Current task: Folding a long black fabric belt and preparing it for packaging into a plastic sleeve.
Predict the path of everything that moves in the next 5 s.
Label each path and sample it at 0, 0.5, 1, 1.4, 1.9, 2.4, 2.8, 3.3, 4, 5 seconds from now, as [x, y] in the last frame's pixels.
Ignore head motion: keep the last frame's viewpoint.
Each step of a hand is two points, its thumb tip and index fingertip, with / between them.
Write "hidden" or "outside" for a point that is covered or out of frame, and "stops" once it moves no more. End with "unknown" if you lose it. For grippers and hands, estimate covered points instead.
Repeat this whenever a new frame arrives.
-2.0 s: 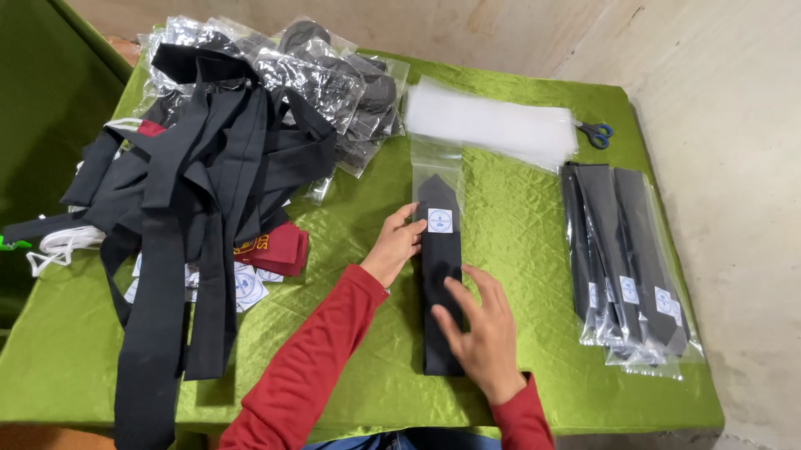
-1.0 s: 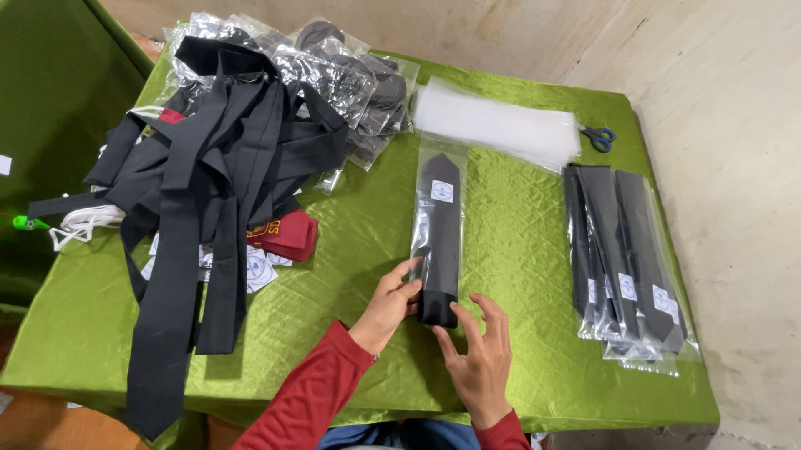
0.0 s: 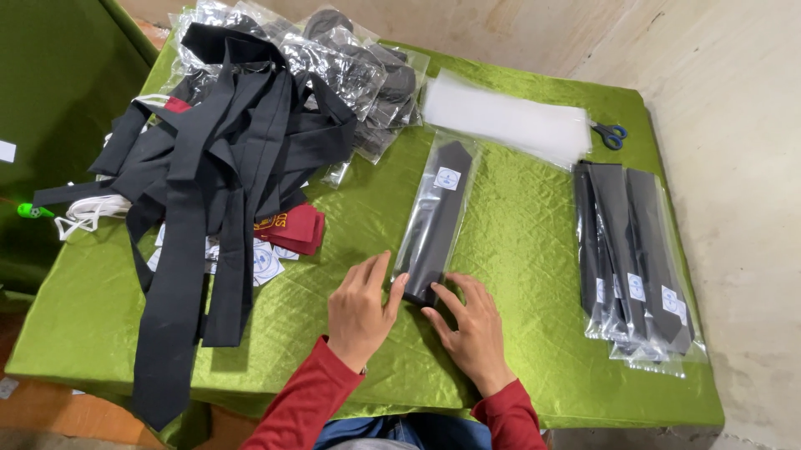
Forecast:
left hand: [404, 275]/[387, 255] [403, 299]/[416, 293] [415, 328]/[418, 302] [434, 360]/[416, 306] [429, 352]/[422, 302] [428, 349]/[422, 299] [406, 314]/[428, 303] [402, 314]/[416, 307] [408, 334]/[421, 309] [414, 339]/[429, 303]
right hand: [425, 309]/[434, 284] [427, 311]/[431, 295] [426, 310]/[429, 307] [401, 295]/[387, 267] [413, 222]/[413, 187] [424, 183]/[430, 154] [463, 175]/[460, 165] [474, 186]/[472, 179] [425, 228]/[426, 197] [476, 176]/[481, 161]

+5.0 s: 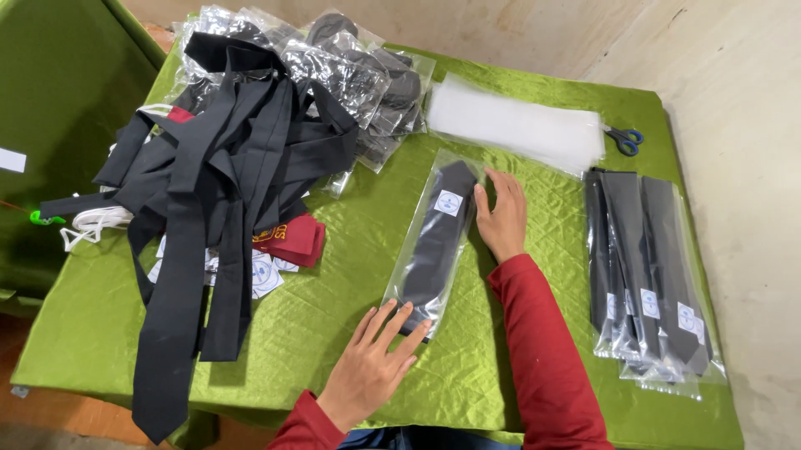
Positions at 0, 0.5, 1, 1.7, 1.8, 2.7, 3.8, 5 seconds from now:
folded black tie with white label: [434, 250] [432, 249] [452, 249] stops
clear plastic sleeve: [433, 244] [432, 243] [453, 242] [447, 236] [448, 238] stops
left hand: [412, 357]/[426, 322] [421, 237]/[403, 204] [437, 227]/[436, 186] [436, 223]/[429, 196] [435, 225]/[429, 193] [432, 228]/[421, 195] [437, 232]/[421, 195] [410, 347]/[441, 331]
right hand: [479, 187]/[485, 171] [449, 223]/[449, 216] [482, 205]/[467, 199] [461, 218]/[475, 191] [460, 222]/[479, 191] [437, 335]/[449, 311] [441, 321]/[455, 310] [456, 347]/[460, 339]

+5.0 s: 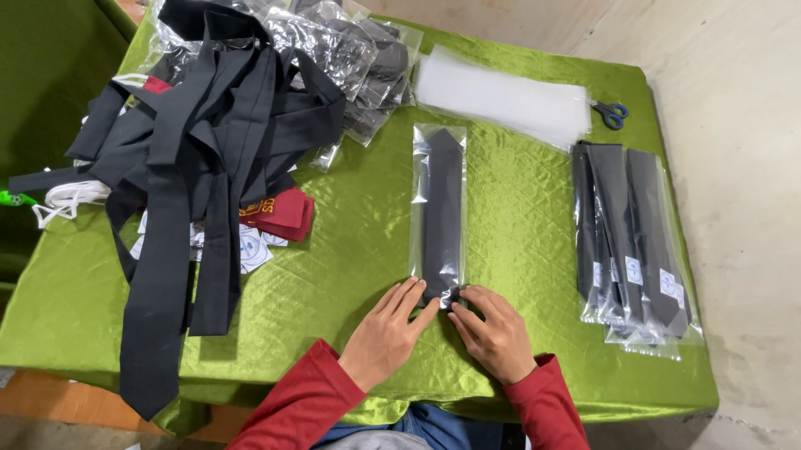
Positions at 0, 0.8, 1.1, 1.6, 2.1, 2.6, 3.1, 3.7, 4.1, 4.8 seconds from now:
folded black tie with white label: [442, 219] [443, 219] [445, 218] [445, 219] [443, 220] [444, 221] [453, 237] [446, 249] [440, 245] [440, 241]
clear plastic sleeve: [439, 215] [441, 216] [443, 214] [443, 215] [442, 216] [443, 216] [455, 229] [449, 244] [443, 239] [442, 235]
left hand: [404, 316]/[435, 299] [415, 327]/[433, 308] [420, 326]/[431, 307] [423, 328]/[437, 304] [415, 329]/[427, 307] [415, 303]/[425, 273] [433, 312]/[416, 269] [434, 319]/[416, 271] [413, 337]/[418, 311] [404, 328]/[416, 318]
right hand: [450, 315]/[455, 307] [452, 322]/[453, 308] [456, 318]/[455, 306] [454, 323]/[456, 310] [457, 320]/[459, 310] [436, 320]/[449, 290] [454, 301]/[461, 299] [475, 330]/[488, 306] [440, 344]/[450, 324] [438, 334]/[447, 319]

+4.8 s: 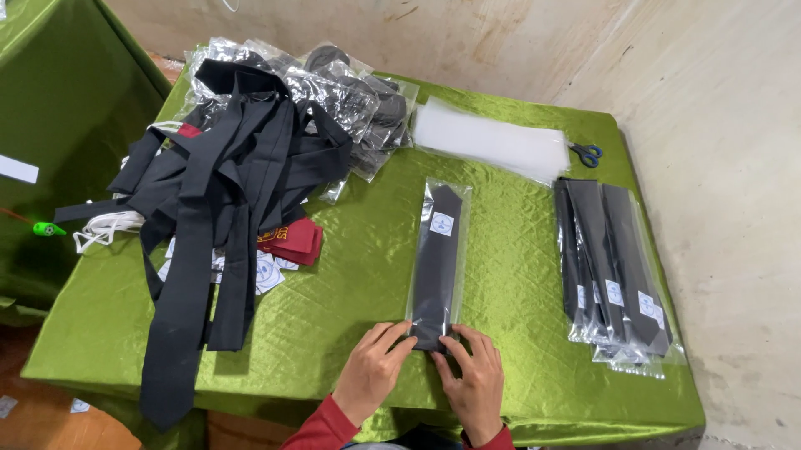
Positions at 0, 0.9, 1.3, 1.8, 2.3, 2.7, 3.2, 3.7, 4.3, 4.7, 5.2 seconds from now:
left hand: [403, 347]/[414, 337] [408, 348]/[411, 340] [414, 347]/[417, 339] [418, 355]/[420, 349] [417, 353]/[420, 345] [410, 351]/[415, 350] [403, 358]/[429, 341] [398, 356]/[426, 332] [422, 347]/[429, 337] [415, 347]/[426, 336] [411, 348]/[425, 338]
right hand: [435, 353]/[443, 339] [436, 353]/[444, 352] [432, 358]/[435, 346] [437, 354]/[438, 347] [431, 351]/[427, 337] [444, 358]/[451, 357] [444, 353]/[443, 340] [439, 354]/[452, 348] [438, 354]/[441, 331] stops

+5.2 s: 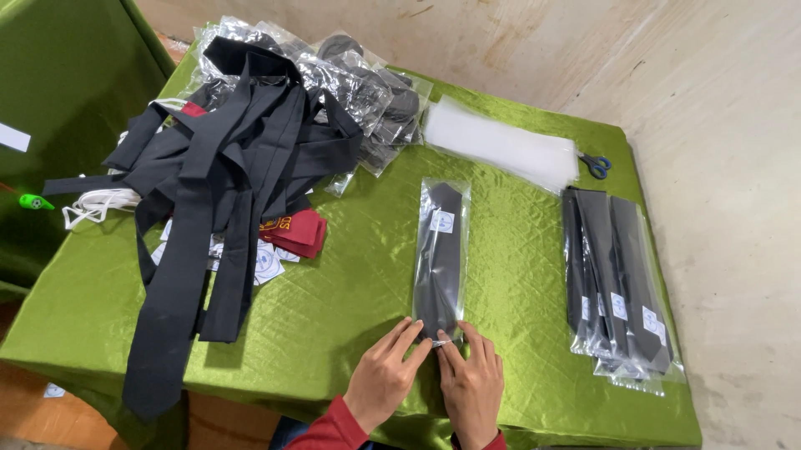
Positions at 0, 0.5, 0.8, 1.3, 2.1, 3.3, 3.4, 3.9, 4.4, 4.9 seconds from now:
folded black tie with white label: [441, 264] [441, 267] [440, 268] [439, 272] [441, 267] [452, 282] [451, 284] [430, 211] [456, 240] [463, 230]
clear plastic sleeve: [441, 260] [441, 264] [441, 265] [441, 268] [442, 263] [450, 276] [449, 278] [428, 208] [450, 243] [461, 234]
left hand: [410, 350]/[426, 340] [413, 359]/[425, 348] [417, 371]/[439, 342] [417, 373]/[438, 349] [405, 365]/[440, 342] [419, 208]/[387, 173] [418, 214]/[394, 176] [374, 186]/[345, 171] [387, 202]/[439, 221] [440, 259]/[447, 201]
right hand: [440, 349]/[442, 334] [437, 367]/[443, 357] [436, 348]/[427, 327] [422, 262]/[419, 229] [484, 210]/[483, 195] [452, 258]/[458, 216] [453, 258]/[454, 218] [507, 237]/[516, 210] [530, 231]/[541, 208] [472, 234]/[477, 206]

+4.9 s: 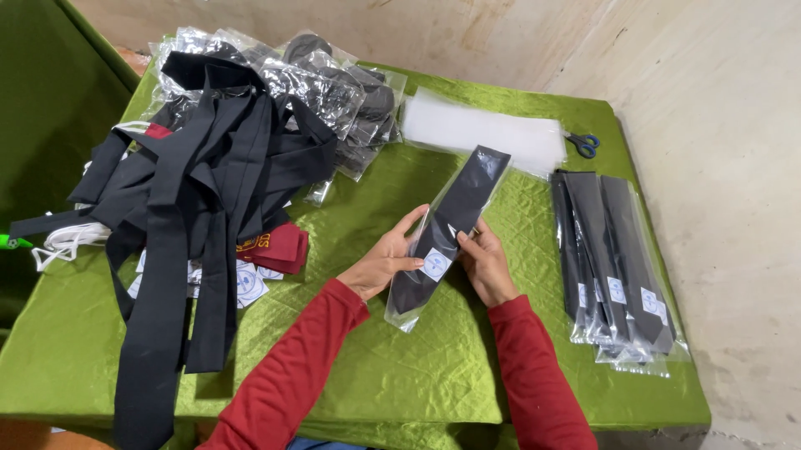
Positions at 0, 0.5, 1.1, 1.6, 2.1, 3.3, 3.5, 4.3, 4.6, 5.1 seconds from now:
folded black tie with white label: [448, 233] [596, 232] [618, 250] stops
clear plastic sleeve: [447, 236] [598, 236] [621, 254] stops
long black fabric tie: hidden hidden hidden hidden hidden [373, 252] [399, 232] [389, 233] [376, 229] [395, 200]
left hand: [427, 265]/[429, 204] [436, 261]/[437, 222] [437, 262]/[441, 234] [419, 248]/[429, 239] [409, 242]/[421, 235] [348, 148]/[359, 146] [234, 126]/[243, 121] [175, 175]/[167, 192] [435, 267]/[462, 295] [319, 212]/[341, 221]
right hand: [459, 234]/[462, 204] [604, 223]/[616, 201] [641, 231]/[655, 206] [424, 277]/[417, 247] [412, 277]/[409, 244] [370, 300]/[357, 272] [462, 288]/[452, 238] [528, 251]/[536, 220] [448, 270]/[443, 230] [485, 279]/[478, 249]

